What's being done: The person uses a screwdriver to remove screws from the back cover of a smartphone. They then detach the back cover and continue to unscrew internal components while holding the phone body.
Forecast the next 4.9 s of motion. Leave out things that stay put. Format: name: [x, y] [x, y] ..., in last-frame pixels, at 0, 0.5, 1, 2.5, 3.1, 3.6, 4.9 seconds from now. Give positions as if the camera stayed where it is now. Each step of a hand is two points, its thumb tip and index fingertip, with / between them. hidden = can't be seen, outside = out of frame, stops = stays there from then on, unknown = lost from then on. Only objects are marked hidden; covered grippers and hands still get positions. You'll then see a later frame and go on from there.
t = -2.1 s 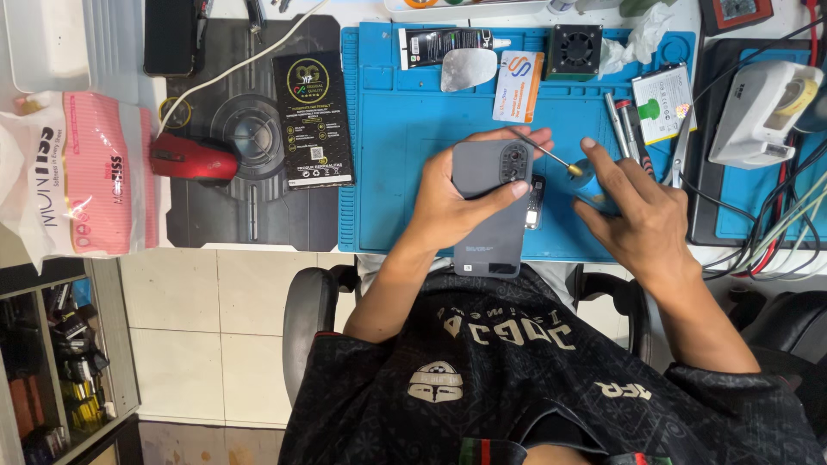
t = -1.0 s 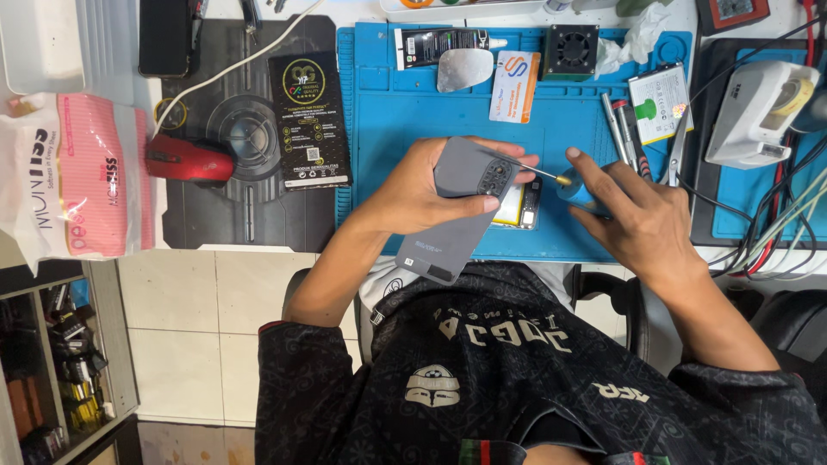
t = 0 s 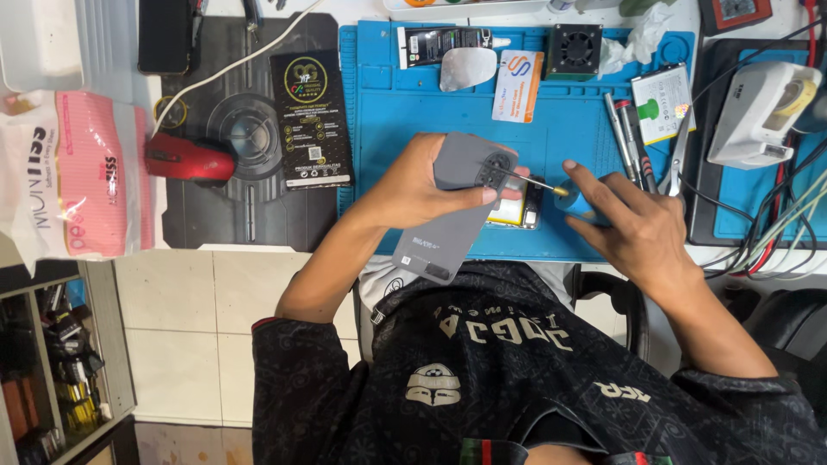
gray phone back cover: [454, 209] [459, 217] [458, 216] [438, 234] stops
blue electric screwdriver: [584, 207] [586, 202] [587, 202] [588, 195] [590, 199] [589, 197] [593, 176]
left hand: [498, 197]/[515, 159] [502, 206]/[521, 154] [502, 208]/[521, 158] [484, 248]/[510, 226] [480, 240]/[504, 225] [473, 257]/[501, 248] [472, 257]/[501, 247]
right hand: [570, 220]/[569, 163] [574, 221]/[574, 161] [574, 220]/[575, 160] [583, 207]/[564, 161] [583, 210]/[557, 176] [589, 200]/[552, 176] [598, 175]/[558, 157]

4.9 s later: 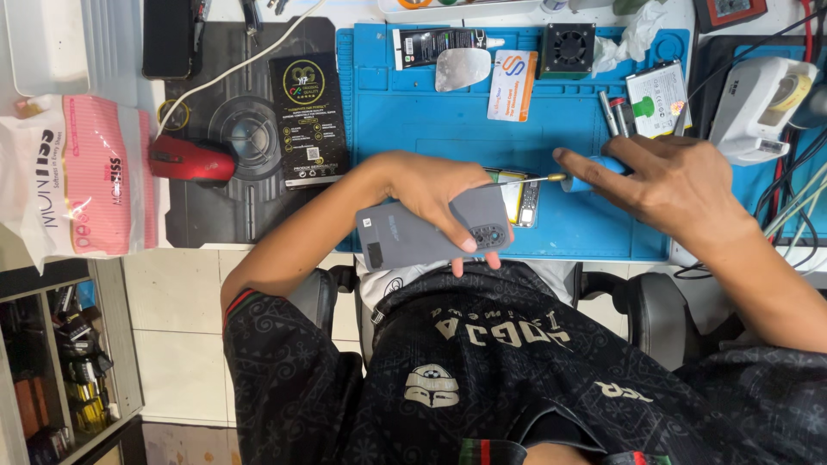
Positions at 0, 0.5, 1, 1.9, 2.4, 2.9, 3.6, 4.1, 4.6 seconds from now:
gray phone back cover: [433, 227] [464, 209] [449, 112] [444, 104] [464, 108] [481, 125] [477, 127] [434, 105] [450, 109]
blue electric screwdriver: [592, 173] [572, 165] [559, 174] [574, 179] [580, 166] [605, 153] [586, 157] [567, 195] [573, 186]
left hand: [470, 253]/[500, 243] [507, 228]/[516, 203] [478, 131]/[496, 73] [466, 123]/[495, 102] [475, 128]/[510, 121] [487, 155]/[512, 121] [486, 167]/[478, 89] [464, 130]/[429, 66] [473, 143]/[454, 85]
right hand: [597, 173]/[557, 155] [533, 191]/[551, 167] [523, 155]/[549, 146] [561, 193]/[565, 134] [567, 180]/[572, 121] [587, 168]/[603, 97] [571, 174]/[579, 104] [559, 214]/[561, 151] [563, 205]/[568, 141]

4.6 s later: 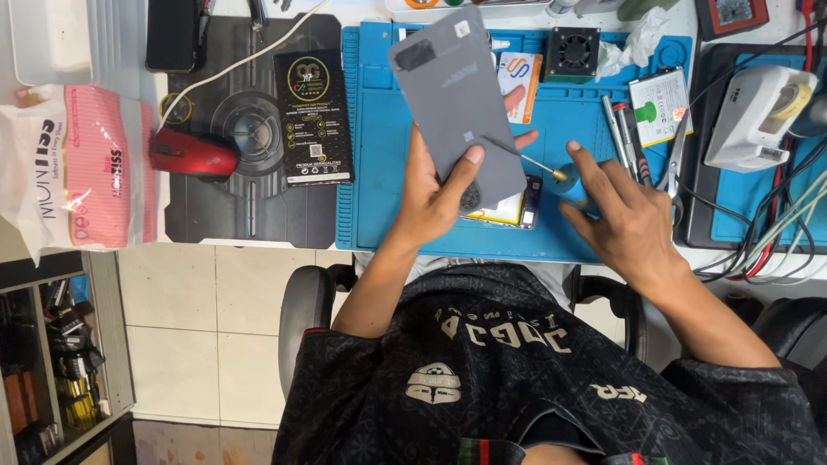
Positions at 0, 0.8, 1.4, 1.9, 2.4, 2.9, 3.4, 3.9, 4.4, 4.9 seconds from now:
gray phone back cover: [459, 110] [444, 101] [441, 111] [482, 135] [495, 130] [505, 127] [502, 128] [493, 129] [462, 111] [487, 132]
blue electric screwdriver: [576, 190] [579, 197] [574, 203] [588, 170] [588, 163] [586, 175] [601, 166] [590, 172] [579, 190] [602, 152]
left hand: [480, 144]/[463, 86] [468, 127]/[461, 68] [463, 146]/[471, 96] [492, 166]/[517, 123] [498, 163]/[524, 115] [502, 168]/[528, 110] [498, 165]/[521, 114] [492, 166]/[519, 110] [465, 142]/[489, 95] [492, 161]/[520, 121]
right hand: [566, 208]/[573, 145] [566, 216]/[575, 153] [564, 220]/[567, 160] [571, 186]/[587, 120] [569, 182]/[585, 115] [571, 198]/[581, 132] [583, 183]/[597, 115] [579, 191]/[583, 127] [566, 210]/[568, 146] [586, 172]/[594, 103]

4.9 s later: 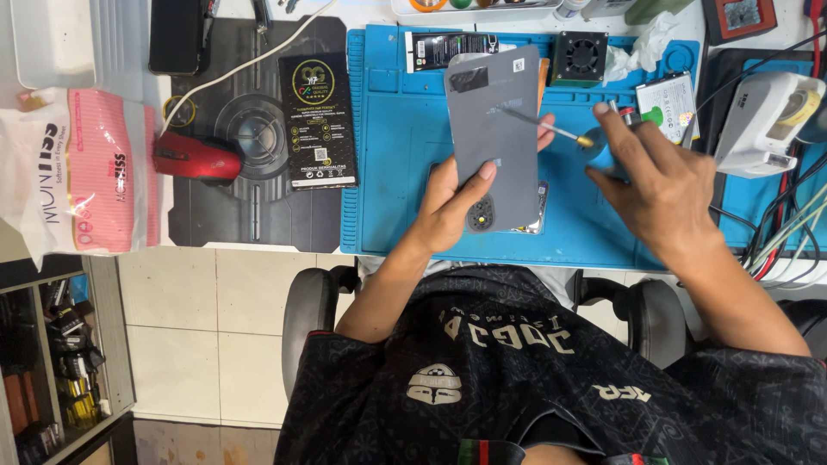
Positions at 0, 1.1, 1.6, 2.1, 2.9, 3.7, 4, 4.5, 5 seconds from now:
gray phone back cover: [495, 138] [509, 140] [513, 145] [520, 148] stops
blue electric screwdriver: [607, 156] [603, 113] [595, 141] [591, 151] [627, 221] [616, 223] [617, 226] [743, 171] [682, 171]
left hand: [497, 165]/[526, 125] [479, 141]/[467, 77] [487, 206]/[438, 90] [472, 222]/[445, 87] [526, 207]/[525, 187] [505, 206]/[493, 191] [502, 208]/[496, 192] [443, 114]/[443, 126] [492, 117]/[506, 108]
right hand: [591, 175]/[601, 107] [570, 130]/[593, 88] [566, 156]/[590, 112] [568, 169]/[576, 130] [605, 252]/[598, 180] [604, 252]/[597, 184] [613, 257]/[601, 189] [707, 187]/[728, 128] [662, 186]/[665, 139]

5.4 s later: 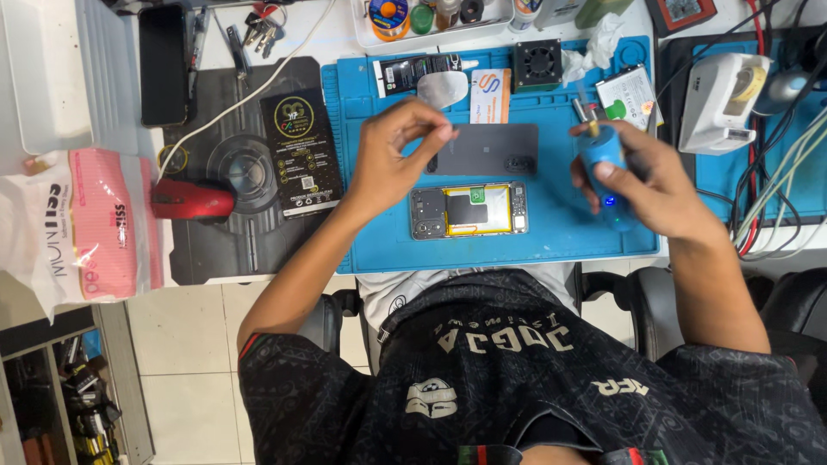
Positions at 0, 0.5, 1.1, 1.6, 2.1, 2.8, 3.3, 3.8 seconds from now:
blue electric screwdriver: [603, 163] [569, 191] [575, 198] [595, 221] [611, 210] [597, 220] [605, 218] [609, 235]
left hand: [456, 126]/[457, 119] [486, 105]/[507, 85] [496, 162]/[513, 141] [474, 179]/[472, 168] [516, 183]/[506, 165] [507, 209]/[499, 193] [510, 227]/[505, 199] [494, 237]/[491, 205]
right hand: [596, 170]/[576, 139] [555, 197]/[536, 174] [559, 208]/[546, 173] [588, 248]/[586, 203] [588, 235]/[586, 176] [573, 246]/[568, 185] [585, 247]/[580, 185] [595, 268]/[587, 202]

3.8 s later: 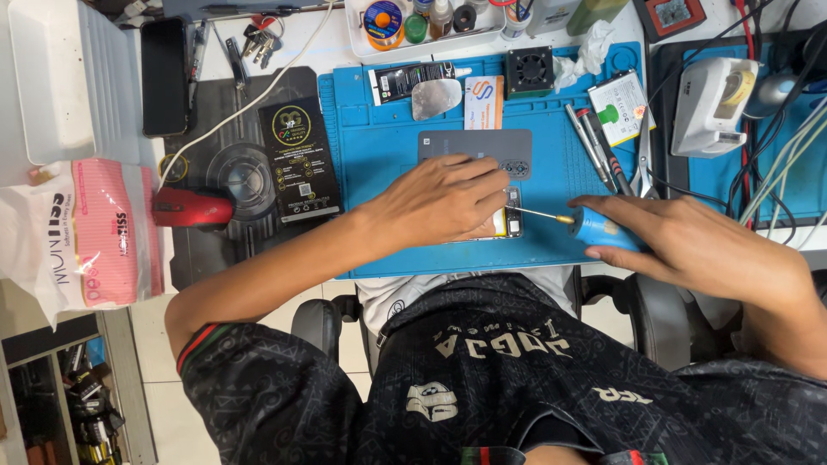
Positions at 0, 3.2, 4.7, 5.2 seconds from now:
blue electric screwdriver: [603, 230] hidden [548, 176] [542, 171]
open phone body with exposed battery: [476, 222] [476, 222] [472, 124] [434, 68]
left hand: [490, 235]/[485, 203] [389, 175]/[401, 116] [432, 92]/[474, 58] [487, 137]/[442, 86]
right hand: [591, 263]/[581, 198] [689, 37]/[692, 31] [511, 181]/[528, 156] [503, 174]/[531, 141]

